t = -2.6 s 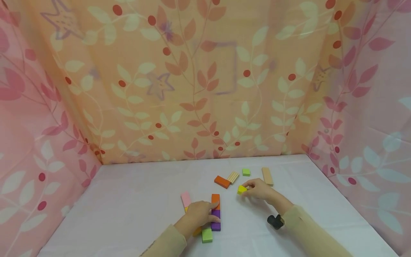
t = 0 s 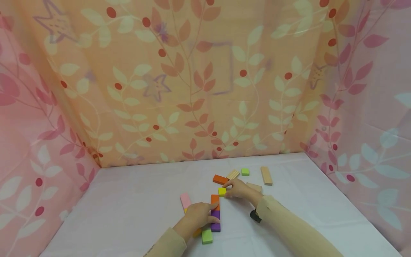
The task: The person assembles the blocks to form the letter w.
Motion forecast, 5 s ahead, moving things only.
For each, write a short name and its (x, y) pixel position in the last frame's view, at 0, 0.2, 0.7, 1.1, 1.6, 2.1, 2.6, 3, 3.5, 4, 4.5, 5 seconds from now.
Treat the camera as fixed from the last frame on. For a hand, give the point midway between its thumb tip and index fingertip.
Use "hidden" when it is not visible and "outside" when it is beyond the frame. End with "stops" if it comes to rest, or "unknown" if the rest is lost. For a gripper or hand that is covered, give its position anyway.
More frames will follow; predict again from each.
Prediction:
orange rectangular block: (220, 180) (220, 180) (220, 180) (220, 180) (220, 180) (220, 180) (220, 180) (220, 179) (228, 176) (236, 191) (237, 203) (237, 203)
right hand: (223, 193) (223, 193) (223, 193) (225, 191) (227, 180) (222, 181) (221, 182) (222, 182) (231, 182) (239, 197) (239, 204) (237, 205)

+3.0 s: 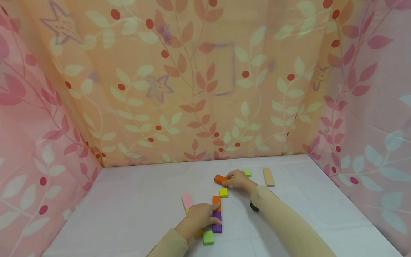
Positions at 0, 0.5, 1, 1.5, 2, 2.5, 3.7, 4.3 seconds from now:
orange rectangular block: (222, 180) (230, 177) (238, 192) (239, 204) (239, 204) (234, 203) stops
right hand: (224, 183) (233, 183) (240, 198) (241, 205) (239, 206) (235, 206) (235, 206) (243, 196)

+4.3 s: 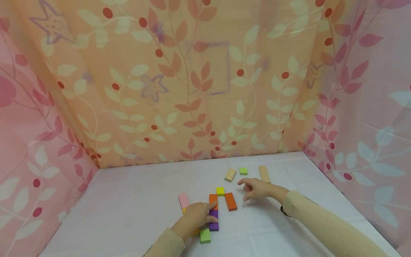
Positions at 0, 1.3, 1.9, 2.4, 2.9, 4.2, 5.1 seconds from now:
shorter plain wooden block: hidden (252, 187) (250, 187) (248, 194) (249, 204) (243, 219) (236, 219)
right hand: (240, 194) (255, 191) (253, 190) (251, 193) (248, 198) (244, 221) (236, 221)

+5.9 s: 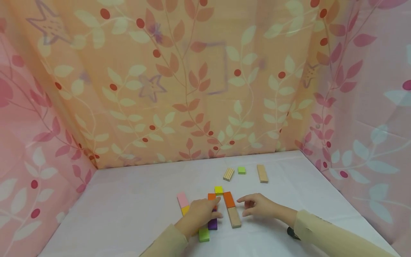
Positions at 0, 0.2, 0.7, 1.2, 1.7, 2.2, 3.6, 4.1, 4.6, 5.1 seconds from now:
small green square block: (241, 170) (241, 170) (241, 170) (241, 170) (241, 170) (243, 176) (247, 213) (247, 220) (247, 229) (247, 230)
left hand: (221, 211) (228, 209) stops
right hand: (239, 209) (244, 197) (246, 182) (245, 170) (242, 172) (243, 179) (248, 216) (246, 219) (246, 227) (245, 228)

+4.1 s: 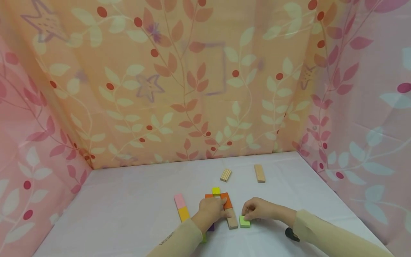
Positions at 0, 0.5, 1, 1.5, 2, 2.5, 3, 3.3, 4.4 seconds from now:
small green square block: (245, 221) (245, 230) stops
long plain wooden block: (259, 173) (259, 173) (259, 173) (259, 173) (259, 173) (259, 173) (260, 172) (261, 173) (254, 198)
right hand: (243, 220) (243, 228) (243, 229) (243, 218) (253, 187) (261, 169) (259, 171) (263, 171) (253, 194)

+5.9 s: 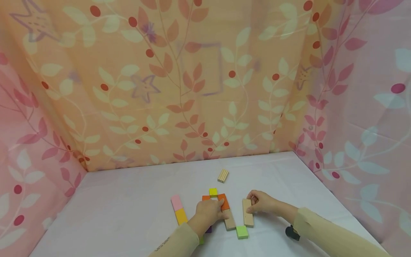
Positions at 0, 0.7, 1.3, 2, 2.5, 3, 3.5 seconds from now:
ridged wooden block: (223, 176) (223, 176) (223, 176) (223, 175) (224, 175) (236, 179) hidden
right hand: (247, 208) (247, 209) (241, 184) (224, 174) (223, 176) (234, 176) unknown

